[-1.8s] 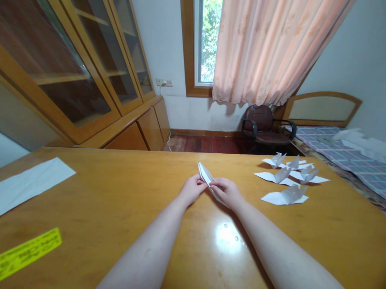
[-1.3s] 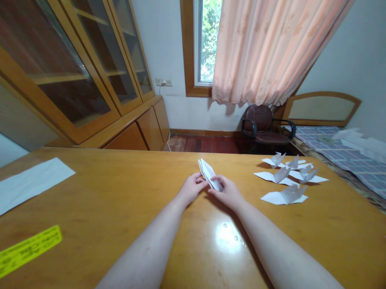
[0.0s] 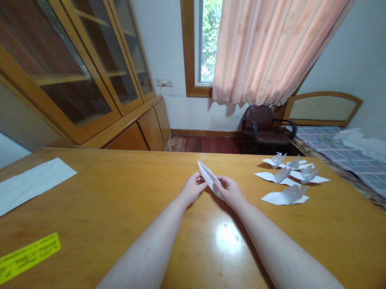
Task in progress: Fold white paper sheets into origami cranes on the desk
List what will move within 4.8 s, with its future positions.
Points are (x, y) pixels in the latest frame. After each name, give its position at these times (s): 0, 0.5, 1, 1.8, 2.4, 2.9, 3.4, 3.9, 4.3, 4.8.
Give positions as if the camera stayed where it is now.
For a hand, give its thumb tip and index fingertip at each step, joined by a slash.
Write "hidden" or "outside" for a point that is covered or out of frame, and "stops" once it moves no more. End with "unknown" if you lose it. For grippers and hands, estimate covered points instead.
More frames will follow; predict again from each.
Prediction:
partly folded white paper crane: (210, 179) (213, 182) (214, 181) (214, 186) (216, 196) (216, 196) (209, 180) (211, 179) (210, 179) (201, 173)
left hand: (211, 183)/(209, 177) (210, 181)/(203, 175) (212, 182)/(209, 181) (213, 187)/(207, 179) (218, 197)/(219, 196) (218, 196)/(217, 198) (210, 180)/(211, 182) (211, 181)/(211, 180) (211, 181)/(210, 177) (202, 173)/(201, 172)
right hand: (215, 183)/(212, 180) (213, 184)/(214, 183) (214, 182)/(215, 182) (214, 182)/(212, 185) (212, 189)/(208, 183) (223, 174)/(217, 180) (208, 192)/(214, 200) (208, 196)/(207, 197) (207, 197)/(206, 196) (210, 191)/(210, 193)

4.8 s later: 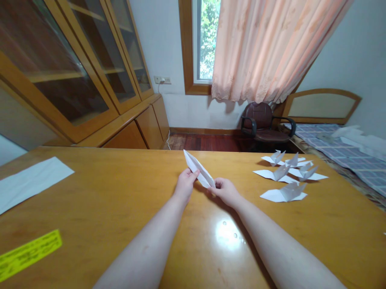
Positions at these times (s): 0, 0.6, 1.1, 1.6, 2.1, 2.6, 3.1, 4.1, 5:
partly folded white paper crane: (200, 171) (204, 170) (212, 174) (209, 189) (207, 186) (212, 186) (216, 187) (209, 185) (210, 188)
left hand: (200, 171)/(200, 170) (197, 170)/(195, 169) (206, 176)/(200, 176) (207, 177)/(209, 182) (210, 181)/(206, 178) (209, 181)/(210, 178) (212, 187)/(213, 179) (210, 182)/(208, 174) (208, 178)/(207, 184)
right hand: (208, 189)/(209, 191) (226, 169)/(225, 175) (225, 169)/(221, 169) (218, 176)/(218, 180) (211, 181)/(211, 183) (217, 175)/(218, 183) (217, 175)/(215, 178) (216, 176)/(213, 185) (214, 180)/(216, 189)

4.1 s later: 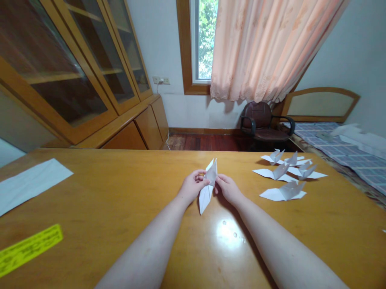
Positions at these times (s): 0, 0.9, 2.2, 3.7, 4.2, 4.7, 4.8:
partly folded white paper crane: (209, 185) (209, 187) (210, 181) (208, 182) (211, 183) (209, 175) (209, 173)
left hand: (210, 182)/(207, 173) (207, 178)/(207, 184) (214, 184)/(218, 180) (207, 179)/(206, 169) (211, 182)/(211, 175) (211, 182)/(210, 176) (210, 180)/(210, 178)
right hand: (215, 176)/(212, 185) (213, 179)/(216, 189) (213, 178)/(214, 180) (213, 180)/(216, 180) (216, 179)/(213, 175) (212, 183)/(211, 175) (212, 183)/(211, 177)

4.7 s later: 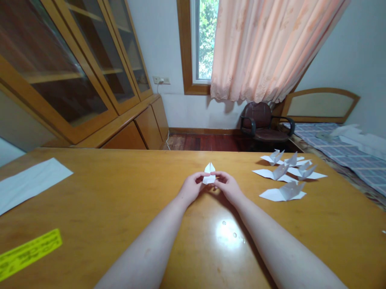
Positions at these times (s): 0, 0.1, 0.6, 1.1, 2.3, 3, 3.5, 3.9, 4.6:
left hand: (211, 182)/(210, 176) (210, 180)/(210, 178) (210, 180)/(210, 178) (208, 181)/(205, 169) (208, 179)/(206, 185) (210, 179)/(208, 176) stops
right hand: (212, 183)/(211, 175) (212, 183)/(211, 177) (211, 181)/(212, 181) (211, 181)/(215, 174) (212, 180)/(214, 188) (214, 180)/(212, 174) (212, 180)/(212, 178) (213, 179)/(212, 180) (209, 187)/(207, 180)

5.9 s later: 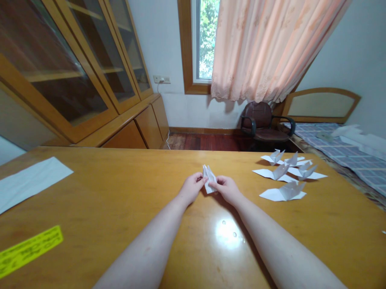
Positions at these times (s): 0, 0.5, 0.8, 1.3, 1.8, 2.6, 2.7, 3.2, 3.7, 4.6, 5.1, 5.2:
left hand: (208, 178)/(209, 180) (204, 174)/(202, 177) (207, 176)/(204, 169) (209, 181)/(207, 166) (207, 180)/(206, 170) (208, 178)/(208, 176) (207, 178)/(206, 176) (208, 178)/(205, 176) (206, 176)/(206, 177) (207, 177)/(205, 176) (206, 177)/(205, 175) (206, 177)/(205, 173)
right hand: (209, 184)/(211, 188) (207, 191)/(211, 194) (208, 187)/(211, 191) (212, 179)/(211, 181) (211, 181)/(209, 181) (214, 177)/(210, 183) (214, 177)/(211, 184) (215, 176)/(212, 184) (213, 178)/(210, 182) (213, 178)/(211, 181) (212, 179)/(212, 173) (213, 180)/(214, 167)

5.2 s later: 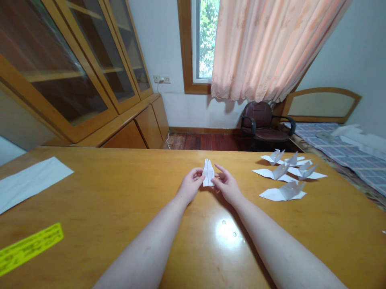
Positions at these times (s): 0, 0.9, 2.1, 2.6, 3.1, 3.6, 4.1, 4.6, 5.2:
left hand: (206, 176)/(205, 173) (209, 181)/(209, 178) (208, 181)/(203, 175) (207, 179)/(202, 176) (206, 176)/(209, 176) (209, 180)/(209, 177) (210, 180)/(209, 174) (208, 179)/(205, 166) (208, 180)/(204, 164)
right hand: (213, 180)/(214, 167) (216, 178)/(213, 177) (211, 179)/(213, 180) (211, 181)/(213, 178) (212, 181)/(208, 176) (212, 181)/(212, 181) (212, 180)/(214, 172) (213, 179)/(213, 166) (213, 180)/(211, 178)

